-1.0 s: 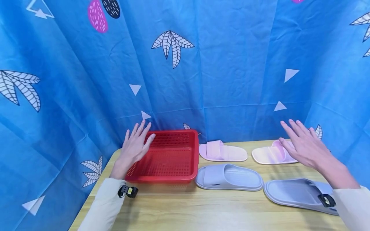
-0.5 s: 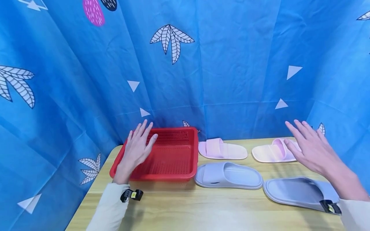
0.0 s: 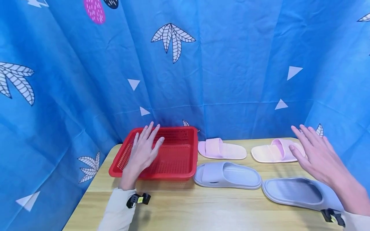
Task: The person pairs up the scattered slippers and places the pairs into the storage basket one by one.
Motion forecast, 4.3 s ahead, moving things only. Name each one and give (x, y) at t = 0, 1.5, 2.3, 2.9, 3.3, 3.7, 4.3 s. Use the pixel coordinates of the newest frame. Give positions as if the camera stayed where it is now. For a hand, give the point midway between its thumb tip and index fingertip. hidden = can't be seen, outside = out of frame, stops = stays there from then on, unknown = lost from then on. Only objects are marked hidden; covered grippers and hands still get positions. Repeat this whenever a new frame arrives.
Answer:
right hand: (291, 138) (296, 151) (299, 156) (301, 160) (302, 164) (302, 168) (304, 173)

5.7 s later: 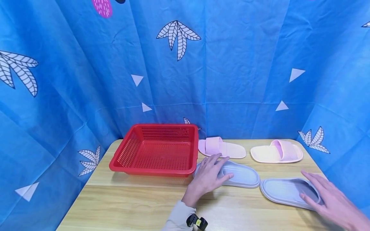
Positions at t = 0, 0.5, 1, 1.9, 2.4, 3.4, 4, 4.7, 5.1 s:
gray slipper: (227, 173) (227, 173) (227, 174) (228, 175) (234, 173) (225, 158) (212, 150) (203, 143) (202, 142)
gray slipper: (301, 194) (301, 194) (302, 194) (303, 196) (311, 191) (310, 173) (301, 162) (297, 152) (297, 149)
right hand: (299, 183) (297, 189) (299, 193) (305, 199) (314, 195) (312, 175) (303, 166) (299, 156) (299, 152)

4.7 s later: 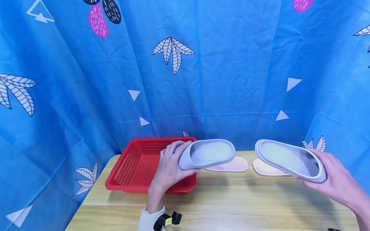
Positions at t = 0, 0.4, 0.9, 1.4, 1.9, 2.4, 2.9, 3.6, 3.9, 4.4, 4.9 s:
gray slipper: (199, 156) (198, 155) (193, 153) (192, 154) (193, 154) (196, 155) (199, 156) (202, 157) (203, 156) (207, 158) (209, 160)
gray slipper: (298, 162) (298, 159) (306, 160) (303, 160) (297, 159) (292, 160) (288, 160) (282, 160) (279, 160) (275, 162) (271, 163)
left hand: (192, 157) (190, 156) (186, 156) (184, 156) (185, 157) (189, 158) (191, 160) (195, 160) (195, 161) (199, 163) (202, 164)
right hand: (302, 166) (301, 163) (309, 164) (308, 164) (306, 163) (301, 165) (298, 165) (290, 165) (288, 165) (279, 166) (276, 166)

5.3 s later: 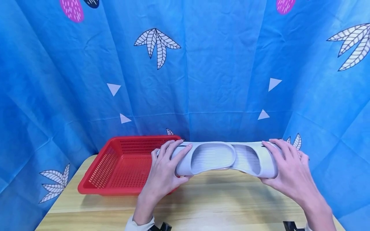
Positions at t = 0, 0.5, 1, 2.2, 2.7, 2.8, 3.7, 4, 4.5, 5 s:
gray slipper: (197, 158) (199, 160) (200, 161) (206, 164) (209, 166) (209, 166) (212, 167) (213, 167) (215, 170) (215, 171)
gray slipper: (253, 159) (250, 160) (248, 161) (247, 163) (246, 164) (246, 164) (241, 165) (242, 166) (239, 169) (238, 169)
left hand: (189, 163) (192, 165) (194, 166) (201, 170) (203, 171) (204, 171) (209, 171) (209, 172) (212, 175) (213, 176)
right hand: (260, 163) (257, 164) (254, 165) (249, 166) (247, 167) (247, 167) (239, 168) (241, 168) (237, 172) (236, 172)

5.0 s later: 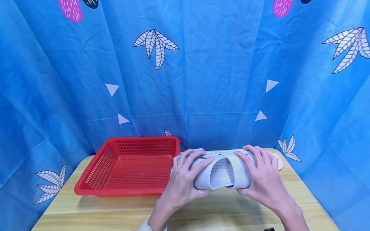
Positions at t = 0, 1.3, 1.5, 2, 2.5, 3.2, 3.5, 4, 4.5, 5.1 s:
left hand: (211, 176) (213, 177) (214, 178) (205, 182) (186, 176) (169, 171) (164, 174) (152, 175) (138, 178) (132, 182)

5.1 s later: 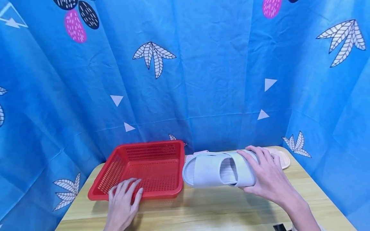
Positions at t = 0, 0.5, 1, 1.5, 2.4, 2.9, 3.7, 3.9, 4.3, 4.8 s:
gray slipper: (220, 169) (221, 167) (221, 166) (219, 165) (202, 155) (186, 151) (163, 151) (159, 153) (155, 155) (144, 160)
gray slipper: (238, 169) (239, 167) (238, 166) (235, 165) (217, 156) (201, 152) (177, 151) (173, 153) (168, 154) (158, 160)
right hand: (236, 171) (237, 170) (237, 169) (235, 168) (217, 157) (201, 153) (177, 151) (173, 152) (168, 155) (158, 160)

